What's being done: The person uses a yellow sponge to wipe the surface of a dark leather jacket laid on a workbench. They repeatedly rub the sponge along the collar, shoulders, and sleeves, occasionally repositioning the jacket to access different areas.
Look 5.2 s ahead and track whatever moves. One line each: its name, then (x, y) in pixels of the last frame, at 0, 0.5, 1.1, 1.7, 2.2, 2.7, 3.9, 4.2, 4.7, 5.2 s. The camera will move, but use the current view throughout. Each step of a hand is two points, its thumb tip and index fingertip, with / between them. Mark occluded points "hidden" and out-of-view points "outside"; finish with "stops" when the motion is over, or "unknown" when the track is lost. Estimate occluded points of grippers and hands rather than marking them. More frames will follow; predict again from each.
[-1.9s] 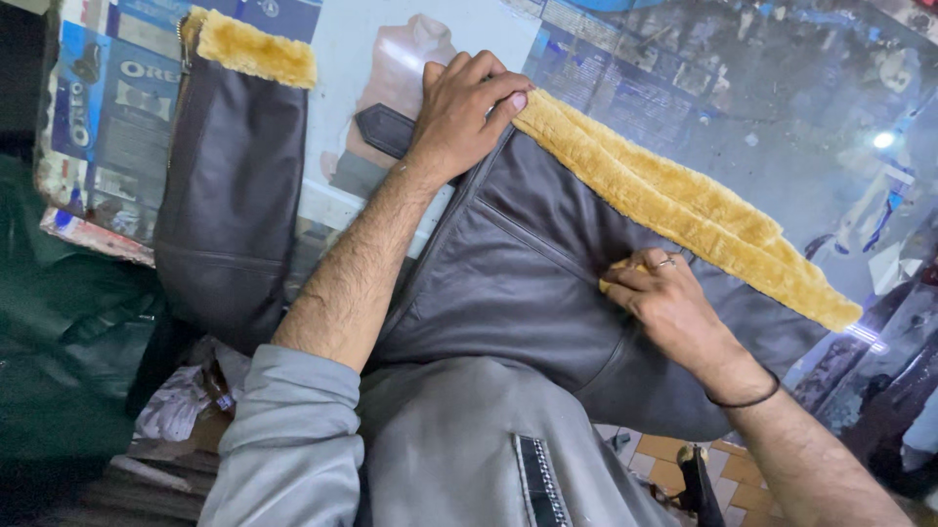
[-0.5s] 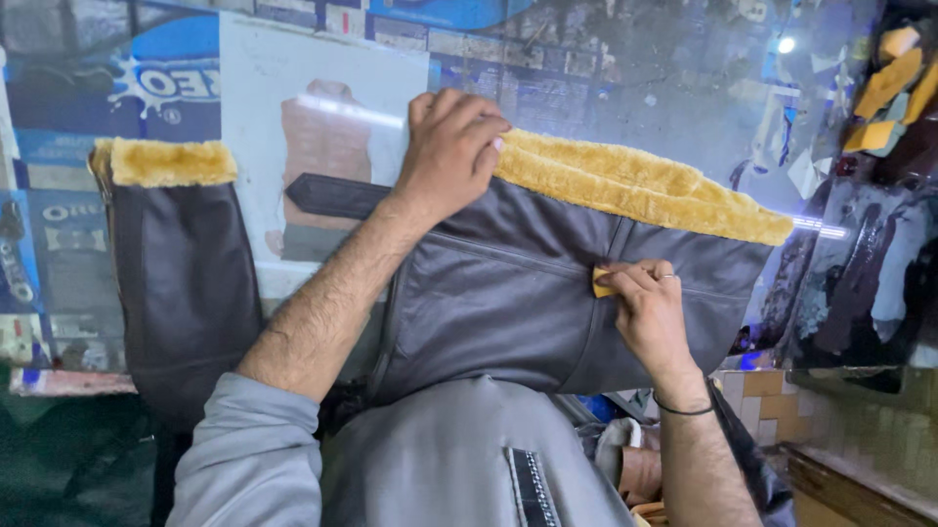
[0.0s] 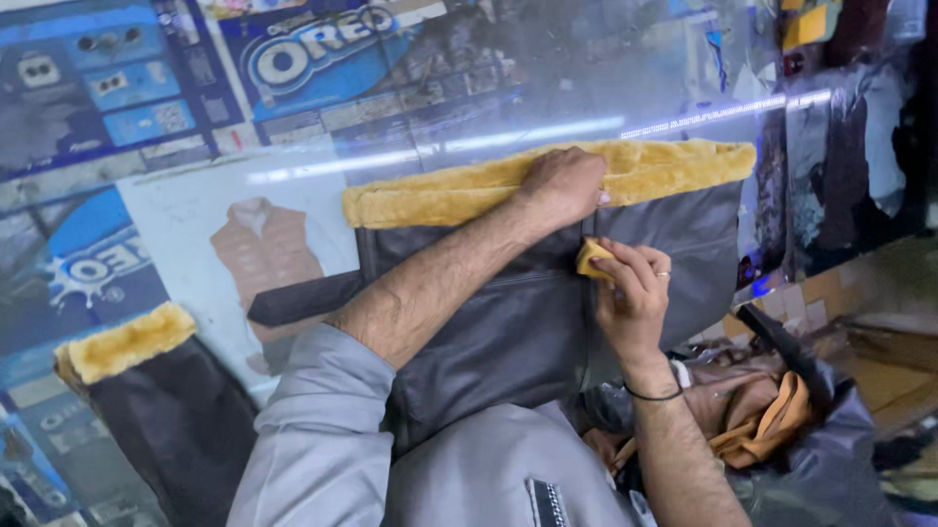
yellow sponge: (592, 259) (588, 233) (586, 258) (627, 283) (574, 291) (620, 281) (595, 245) (592, 315) (579, 305) (556, 267)
left hand: (607, 198)/(592, 181) (604, 197)/(587, 187) (604, 198)/(585, 187) (601, 198)/(577, 191) (599, 197)/(580, 189) (595, 200)/(579, 194) (584, 201)/(574, 197) (578, 204)/(567, 202) (555, 221)/(535, 210) (563, 220)/(547, 216)
right hand: (601, 272)/(597, 259) (588, 259)/(577, 238) (585, 283)/(572, 257) (617, 294)/(626, 275) (559, 287)/(569, 273) (615, 288)/(627, 275) (584, 243)/(599, 236) (582, 314)/(591, 301) (566, 313)/(584, 299) (555, 271)/(561, 265)

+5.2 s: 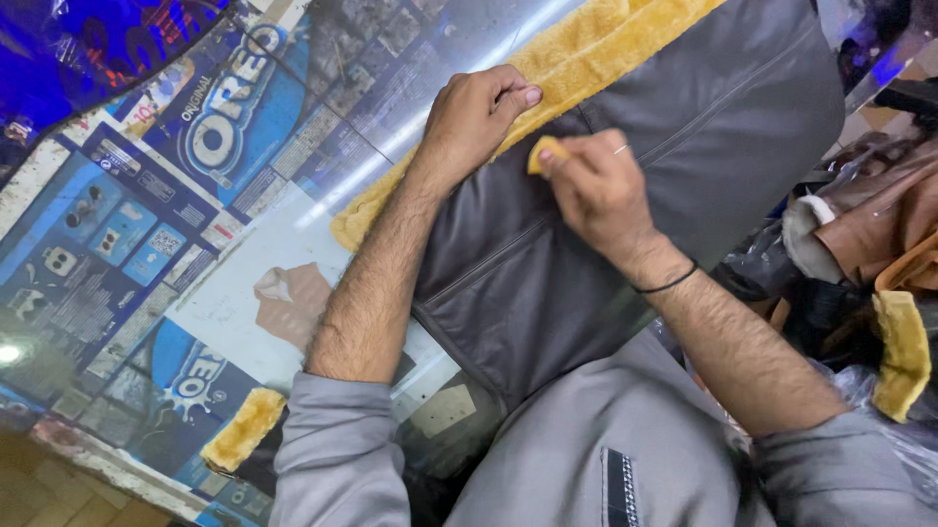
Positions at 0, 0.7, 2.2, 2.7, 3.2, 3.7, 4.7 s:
yellow sponge: (547, 155) (625, 161) outside outside outside (665, 184) (513, 225)
left hand: (540, 91)/(526, 94) (578, 80)/(557, 82) (501, 287)/(466, 293) (498, 276)/(472, 270) (522, 278)/(492, 268) (522, 170)/(489, 128) (480, 169)/(463, 180)
right hand: (549, 160)/(549, 151) (633, 177)/(626, 163) outside outside outside (706, 186)/(673, 151) (486, 238)/(486, 228)

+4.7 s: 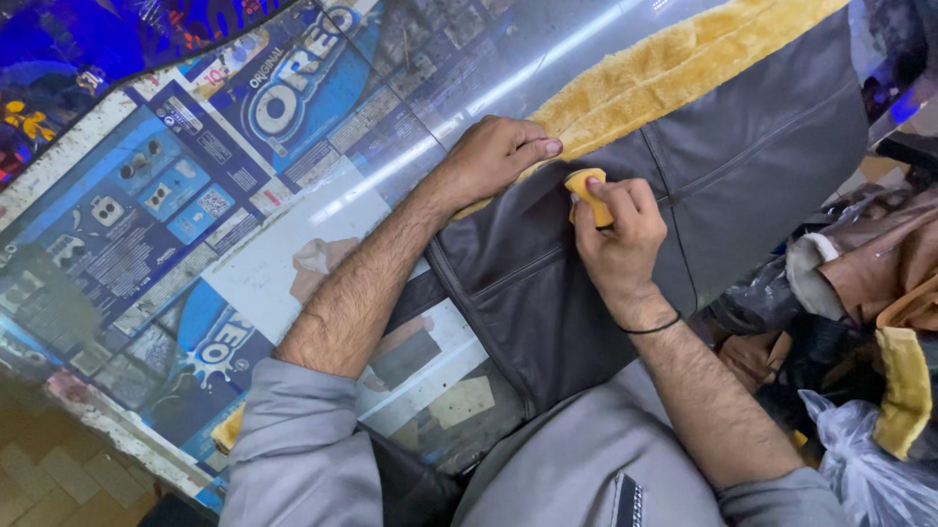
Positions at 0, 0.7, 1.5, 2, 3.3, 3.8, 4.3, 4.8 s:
yellow sponge: (589, 195) (548, 205) (612, 222) (507, 222) (561, 235) (477, 235) (503, 219) (503, 226)
left hand: (557, 147)/(534, 159) (555, 146)/(531, 163) (541, 175)/(521, 159) (538, 146)/(522, 155) (494, 172)/(492, 162) (491, 163)/(482, 119) (495, 169)/(486, 114) (492, 164)/(484, 109)
right hand: (561, 206)/(565, 195) (567, 191)/(578, 182) (605, 228)/(630, 205) (523, 209)/(533, 201) (557, 235)/(578, 218) (484, 224)/(496, 220) (484, 215)/(502, 216) (509, 210)/(529, 210)

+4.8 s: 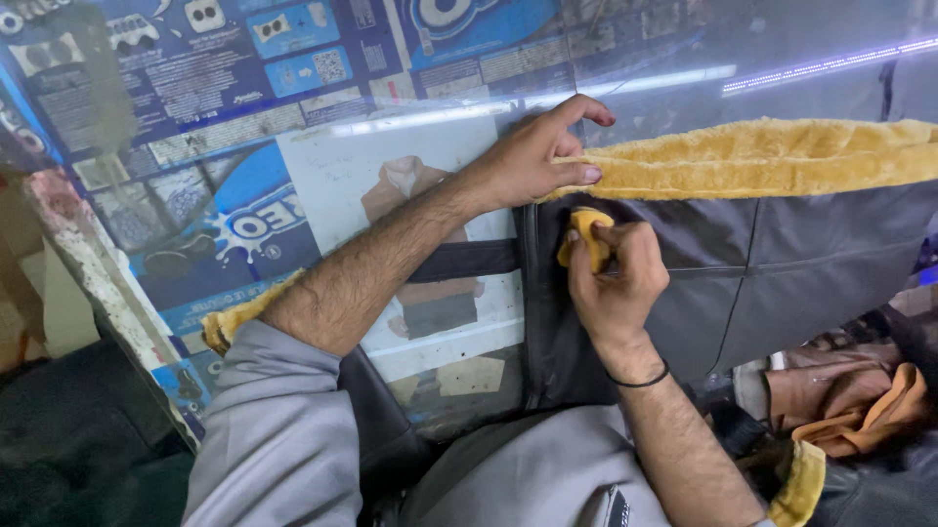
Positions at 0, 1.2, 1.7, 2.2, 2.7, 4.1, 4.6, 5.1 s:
yellow sponge: (586, 237) (581, 270) (524, 256) (520, 233) (492, 231) (501, 244) (499, 241) (522, 326)
left hand: (596, 176)/(606, 124) (537, 230)/(556, 178) (538, 187)/(543, 153) (538, 183)/(527, 140) (536, 185)/(522, 147) (532, 187)/(516, 157) (532, 186)/(513, 158) (534, 196)/(515, 164)
right hand: (597, 225)/(618, 231) (575, 266)/(599, 252) (523, 248)/(539, 246) (511, 231)/(527, 233) (513, 250)/(490, 233) (524, 263)/(494, 246) (525, 274)/(493, 260) (549, 329)/(527, 315)

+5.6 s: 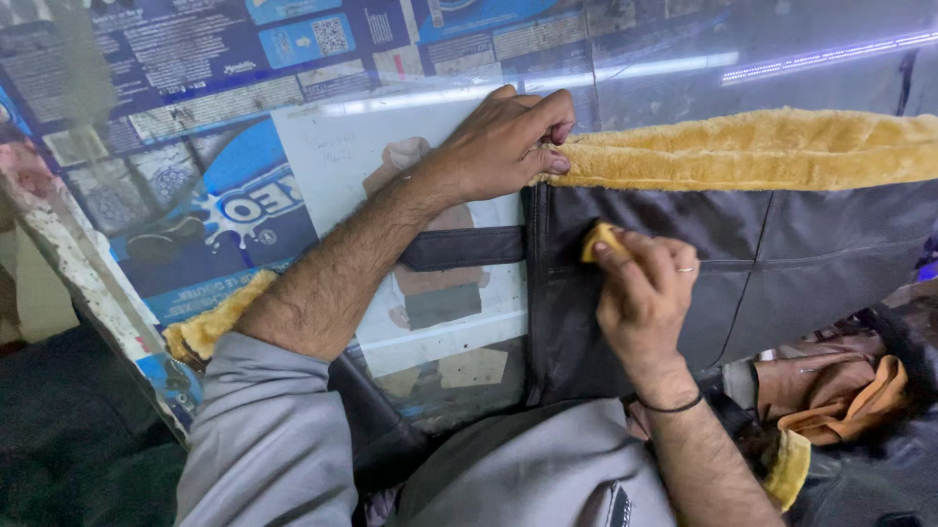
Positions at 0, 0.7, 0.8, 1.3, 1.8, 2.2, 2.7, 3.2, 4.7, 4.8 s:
yellow sponge: (602, 244) (597, 276) (648, 260) (591, 262) (617, 270) (730, 267) (660, 239) (615, 271) (628, 234) (684, 227)
left hand: (569, 172)/(551, 143) (567, 175)/(552, 146) (566, 175)/(551, 147) (570, 172)/(550, 144) (563, 177)/(542, 149) (580, 165)/(583, 130) (628, 170)/(645, 134) (631, 170)/(647, 131) (662, 176)/(684, 143) (661, 175)/(681, 143)
right hand: (600, 270)/(584, 251) (625, 290)/(612, 272) (649, 276)/(639, 257) (614, 259)/(607, 250) (639, 276)/(631, 265) (708, 277)/(720, 265) (639, 262)/(633, 248) (638, 272)/(625, 260) (638, 249)/(649, 236) (652, 244)/(664, 231)

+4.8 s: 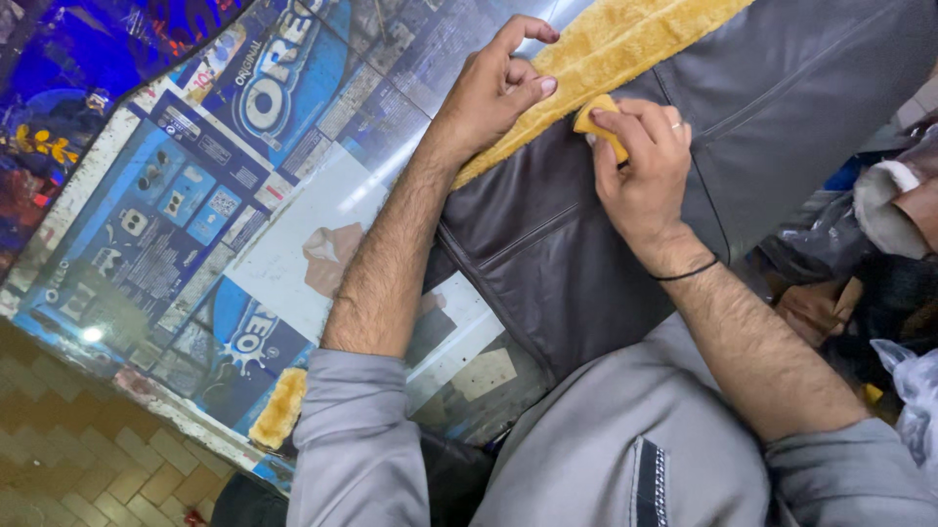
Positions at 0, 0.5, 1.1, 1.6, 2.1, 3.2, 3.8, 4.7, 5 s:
yellow sponge: (601, 124) (568, 207) (535, 195) (567, 193) (544, 190) outside (732, 91) (750, 82) outside
left hand: (553, 87)/(552, 43) (552, 81)/(550, 40) (549, 75)/(547, 36) (548, 96)/(547, 53) (497, 132)/(489, 92) (584, 290)/(544, 294) (565, 235)/(549, 253) (571, 238)/(561, 251) (564, 239)/(549, 254)
right hand: (583, 160)/(579, 143) (608, 200)/(580, 191) (564, 189)/(538, 183) (587, 207)/(567, 204) (553, 214)/(528, 214) outside (751, 102)/(744, 101) (767, 88)/(744, 90) outside

